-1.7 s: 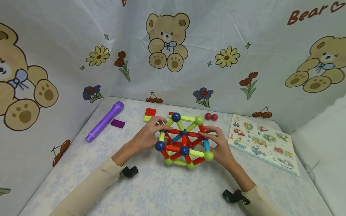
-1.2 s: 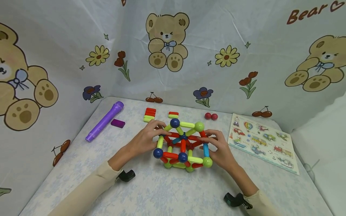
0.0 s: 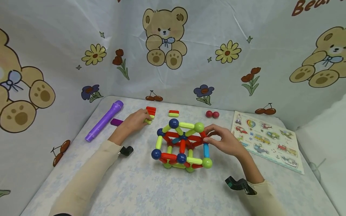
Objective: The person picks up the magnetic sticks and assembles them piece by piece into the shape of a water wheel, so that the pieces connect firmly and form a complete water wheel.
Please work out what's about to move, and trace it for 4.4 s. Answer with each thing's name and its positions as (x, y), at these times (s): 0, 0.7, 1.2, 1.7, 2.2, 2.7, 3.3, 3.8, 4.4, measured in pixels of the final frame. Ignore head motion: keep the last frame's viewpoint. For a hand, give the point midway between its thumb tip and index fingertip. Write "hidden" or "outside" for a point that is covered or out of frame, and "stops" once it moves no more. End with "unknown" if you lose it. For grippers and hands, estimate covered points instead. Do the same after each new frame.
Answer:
lime green magnetic stick: (148, 121) (159, 132) (164, 149) stops
lime green magnetic stick: (151, 117) (151, 117) (151, 117) (151, 117) (150, 117) (146, 123) (156, 117) (177, 142) (177, 152)
left hand: (151, 123) (161, 135) (169, 151) (163, 137) (153, 120) (149, 125) (159, 117) (179, 144) (179, 154)

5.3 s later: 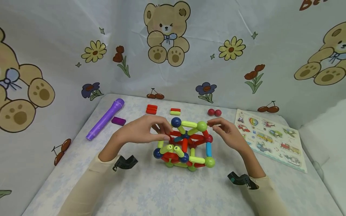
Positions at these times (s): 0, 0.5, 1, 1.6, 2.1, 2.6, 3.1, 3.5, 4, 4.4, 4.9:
red magnetic ball: (211, 112) (211, 113) (213, 107) (180, 139) (171, 145) stops
red magnetic stick: (151, 112) (151, 112) (151, 112) (151, 112) (151, 112) (152, 113) (152, 113) (146, 119) (170, 117) (191, 146) (193, 154)
left hand: (172, 138) (165, 129) (166, 132) (166, 132) (166, 131) (163, 124) (153, 114) (151, 121) (173, 121) (196, 149) (197, 156)
right hand: (213, 125) (211, 112) (213, 107) (183, 141) (172, 150) (177, 145) (198, 125) (198, 125) (200, 128) stops

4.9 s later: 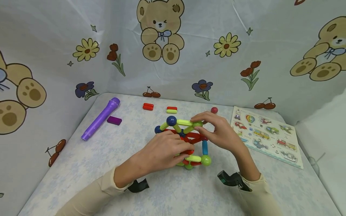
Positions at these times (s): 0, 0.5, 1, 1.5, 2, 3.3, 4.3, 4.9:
red magnetic stick: (148, 109) (148, 108) (148, 108) (145, 112) (152, 102) (203, 157) stops
left hand: (193, 155) (168, 118) (153, 108) (148, 113) (157, 104) (205, 158) (188, 139) (167, 125)
right hand: (195, 126) (195, 126) (195, 126) (195, 127) (197, 126) (198, 126) (217, 108) (214, 113)

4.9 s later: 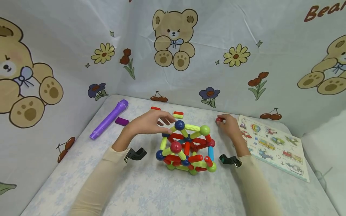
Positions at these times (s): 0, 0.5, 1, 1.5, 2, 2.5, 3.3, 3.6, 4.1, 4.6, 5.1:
red magnetic ball: (219, 121) (221, 129) (215, 137) (206, 155) stops
lime green magnetic stick: (178, 116) (178, 116) (178, 116) (178, 116) (178, 116) (178, 116) (172, 113) (168, 108) (191, 147) (192, 150) (192, 151)
left hand: (175, 128) (172, 135) (173, 135) (172, 135) (170, 127) (178, 120) (172, 114) (170, 112) (191, 151) (193, 154) (192, 155)
right hand: (220, 119) (222, 128) (218, 138) (207, 158) (204, 159) (208, 153) (214, 146) (213, 145) (214, 136) (209, 132) (208, 133)

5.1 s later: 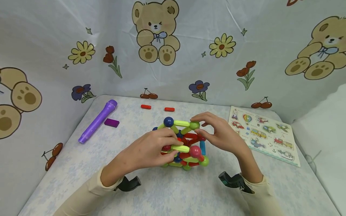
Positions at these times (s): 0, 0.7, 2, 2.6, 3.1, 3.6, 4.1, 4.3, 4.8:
red magnetic stick: (146, 107) (146, 107) (148, 107) (156, 107) (165, 133) (166, 137) (166, 137) (166, 137) (166, 133)
left hand: (181, 152) (180, 151) (152, 109) (158, 109) (166, 133) (169, 136) (169, 137) (169, 137) (167, 126)
right hand: (196, 128) (196, 152) (199, 126) stops

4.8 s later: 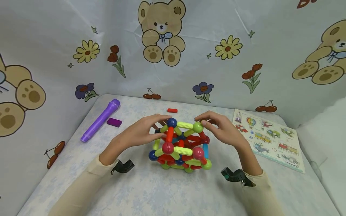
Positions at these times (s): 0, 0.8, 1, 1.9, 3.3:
red magnetic stick: (172, 110) (171, 110) (178, 114) (205, 111) (198, 145)
right hand: (200, 122) (177, 115) (182, 117) (207, 113) (201, 145)

